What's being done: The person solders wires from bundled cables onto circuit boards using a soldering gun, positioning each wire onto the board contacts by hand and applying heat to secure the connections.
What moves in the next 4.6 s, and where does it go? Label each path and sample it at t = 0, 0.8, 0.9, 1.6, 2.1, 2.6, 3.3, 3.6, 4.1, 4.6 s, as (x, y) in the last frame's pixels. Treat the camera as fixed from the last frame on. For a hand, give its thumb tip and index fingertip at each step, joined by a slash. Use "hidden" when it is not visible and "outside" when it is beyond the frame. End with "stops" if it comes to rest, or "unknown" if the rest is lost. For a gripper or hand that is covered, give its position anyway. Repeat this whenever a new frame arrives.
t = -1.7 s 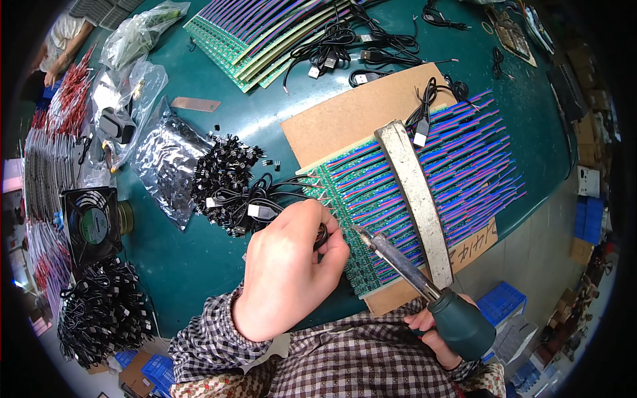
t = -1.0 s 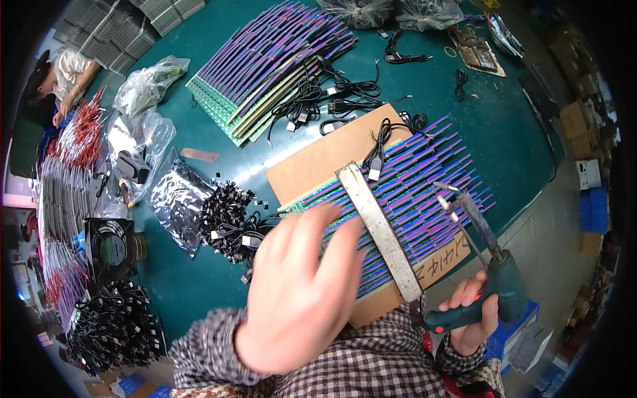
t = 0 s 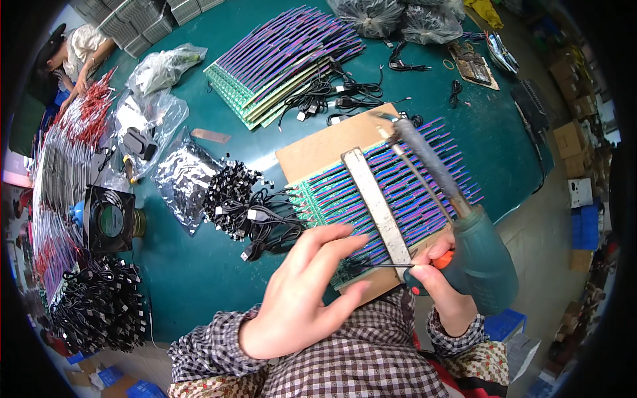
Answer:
green soldering gun: (474, 229) (428, 218) (427, 222) (441, 279) (430, 289) (427, 303) (420, 305) (424, 305) (429, 296) (430, 294)
bundled black USB cable: (350, 269) (362, 280) (361, 279) (306, 246) (308, 242) (309, 246) (308, 247) (308, 248) (308, 241) (305, 256)
left hand: (357, 282)/(362, 242) (359, 283)/(359, 273) (358, 280)/(357, 272) (315, 239)/(308, 237) (312, 239)/(308, 234) (314, 239)/(310, 235) (313, 240)/(310, 235) (313, 240)/(310, 235) (310, 241)/(308, 237) (315, 247)/(311, 244)
right hand: (410, 269)/(431, 249) (378, 272)/(396, 244) (376, 276)/(393, 250) (410, 309)/(418, 285) (404, 317)/(409, 296) (392, 333)/(406, 298) (386, 334)/(402, 298) (388, 335)/(404, 299) (394, 330)/(406, 296) (403, 322)/(407, 298)

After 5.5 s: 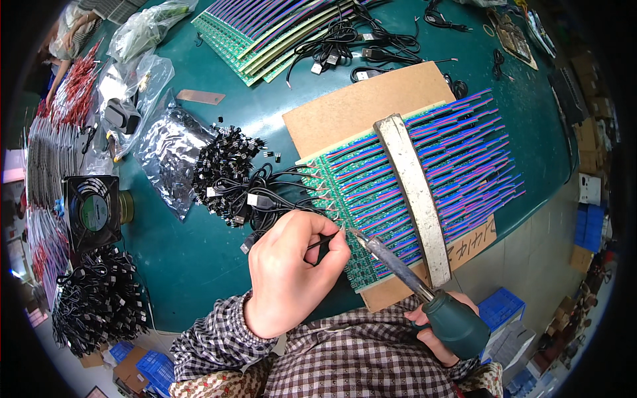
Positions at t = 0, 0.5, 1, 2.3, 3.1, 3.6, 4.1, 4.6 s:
green soldering gun: (442, 307) (442, 308) (443, 308) (448, 309) (520, 267) (531, 244) (519, 259) (544, 243)
bundled black USB cable: (320, 247) (321, 247) (321, 247) (322, 246) (316, 247) (291, 253) (300, 251) hidden
left hand: (336, 235)/(327, 234) (336, 236)/(328, 235) (336, 236)/(327, 234) (335, 235)/(327, 235) (331, 252)/(317, 230) (313, 244)/(307, 236) (321, 242)/(311, 242) (403, 63)/(404, 25)
right hand: (414, 331)/(424, 314) (404, 338)/(425, 301) (407, 334)/(423, 310) (408, 339)/(427, 299) (512, 296)/(490, 277) (529, 261)/(511, 241) (514, 285)/(498, 262) (537, 256)/(529, 238)

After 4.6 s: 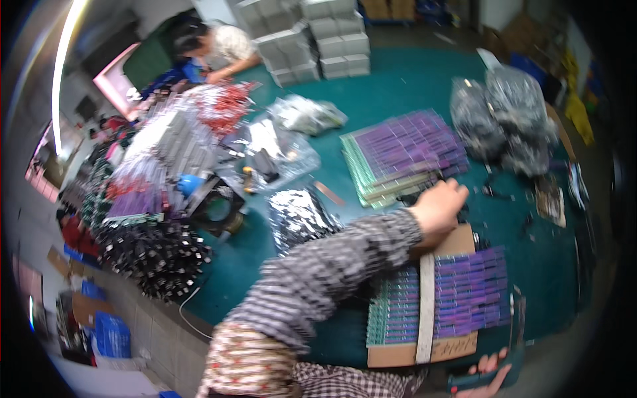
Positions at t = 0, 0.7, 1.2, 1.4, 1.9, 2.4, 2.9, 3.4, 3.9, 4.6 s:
green soldering gun: (515, 356) (512, 364) (516, 366) (515, 363) (518, 359) (480, 324) (450, 333) (456, 332) (455, 330) (461, 334)
bundled black USB cable: hidden (446, 194) (447, 297) (447, 304) (449, 307) (385, 373) (375, 357) (391, 352) (389, 359) (351, 322)
bundled black USB cable: hidden (446, 194) (447, 297) (445, 304) (439, 305) (432, 306) stops
bundled black USB cable: hidden (446, 194) (446, 283) (427, 268) stops
left hand: (451, 221)/(460, 196) (436, 203)/(437, 188) (433, 300)/(439, 285) (432, 302)/(443, 288) (428, 303)/(445, 291) (368, 369)/(390, 354) (392, 359)/(386, 341) (387, 360)/(390, 349) (383, 365)/(386, 358) (365, 328)/(364, 323)
right hand: (506, 365)/(503, 352) (509, 370)/(503, 359) (510, 376)/(504, 362) (508, 375)/(503, 360) (509, 375)/(504, 357) (421, 352)/(447, 328) (397, 350)/(418, 336) (395, 358)/(424, 332) (394, 359)/(424, 334) (411, 360)/(437, 337)

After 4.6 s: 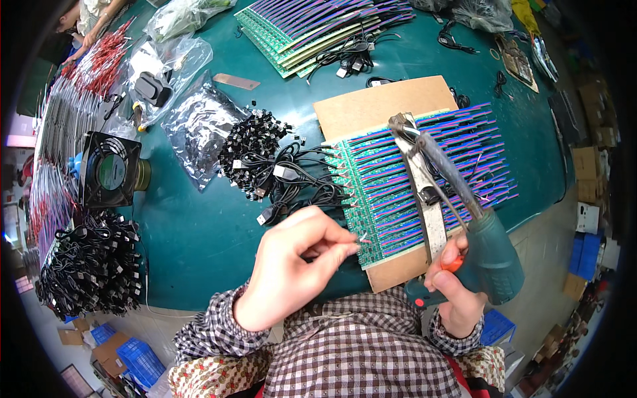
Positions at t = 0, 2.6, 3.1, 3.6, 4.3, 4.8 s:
green soldering gun: (486, 229) (451, 290) (455, 291) (452, 293) (448, 296) (446, 296)
bundled black USB cable: (328, 249) (337, 226) stops
left hand: (352, 250)/(348, 243) (346, 221)/(345, 216) (345, 219)/(346, 216) (351, 219)/(347, 218) stops
right hand: (432, 278)/(452, 236) (420, 316)/(434, 288) (425, 317)/(434, 298) (423, 318)/(435, 297) (418, 321)/(432, 293) (416, 321)/(430, 292)

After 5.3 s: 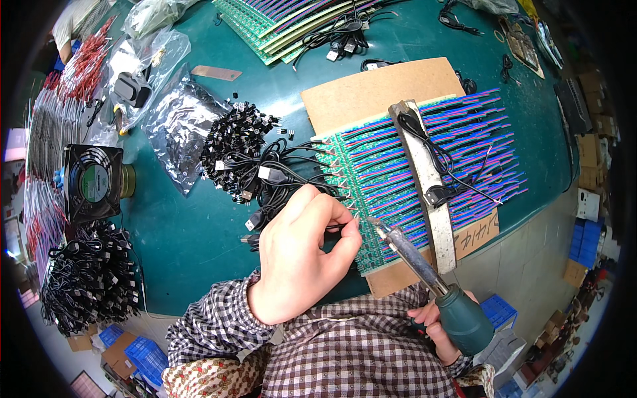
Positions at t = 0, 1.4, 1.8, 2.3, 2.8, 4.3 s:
green soldering gun: (453, 301) (534, 267) (525, 255) (497, 246) (485, 285) (455, 300)
bundled black USB cable: (332, 234) (289, 243) (289, 243) (289, 243) (289, 243) hidden
bundled black USB cable: (444, 193) (454, 218) (450, 298) (407, 297) (379, 283) (332, 240)
left hand: (348, 220)/(342, 222) (451, 231)/(455, 213) (431, 308)/(438, 301) (401, 307)/(403, 296) (374, 283)/(374, 274) (351, 225)/(345, 223)
right hand: (419, 328)/(435, 297) (519, 294)/(514, 263) (472, 299)/(490, 263) (410, 291)/(443, 275) (401, 297)/(432, 290) (424, 328)/(436, 303)

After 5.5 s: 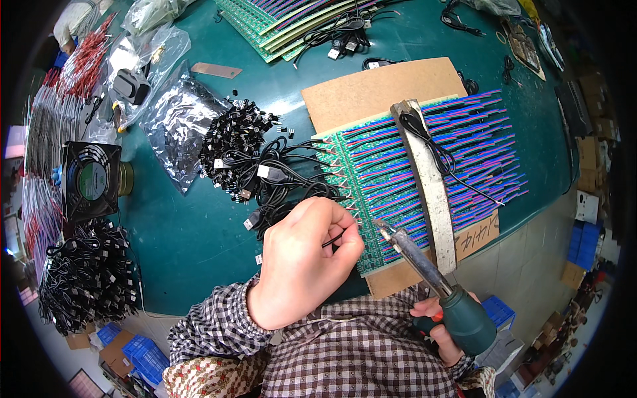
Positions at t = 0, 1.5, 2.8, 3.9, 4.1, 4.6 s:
green soldering gun: (457, 301) (455, 306) (452, 305) (496, 313) (542, 277) (560, 264)
bundled black USB cable: (430, 145) (430, 145) (430, 145) (430, 145) (430, 145) (482, 283)
left hand: (348, 225)/(344, 225) (354, 234)/(345, 231) (349, 231)/(341, 231) (352, 239)/(349, 228) (462, 215)/(479, 201) (484, 295)/(493, 282)
right hand: (422, 330)/(436, 307) (425, 333)/(431, 314) (425, 334)/(431, 306) (472, 334)/(465, 307) (529, 304)/(521, 274) (506, 303)/(531, 260)

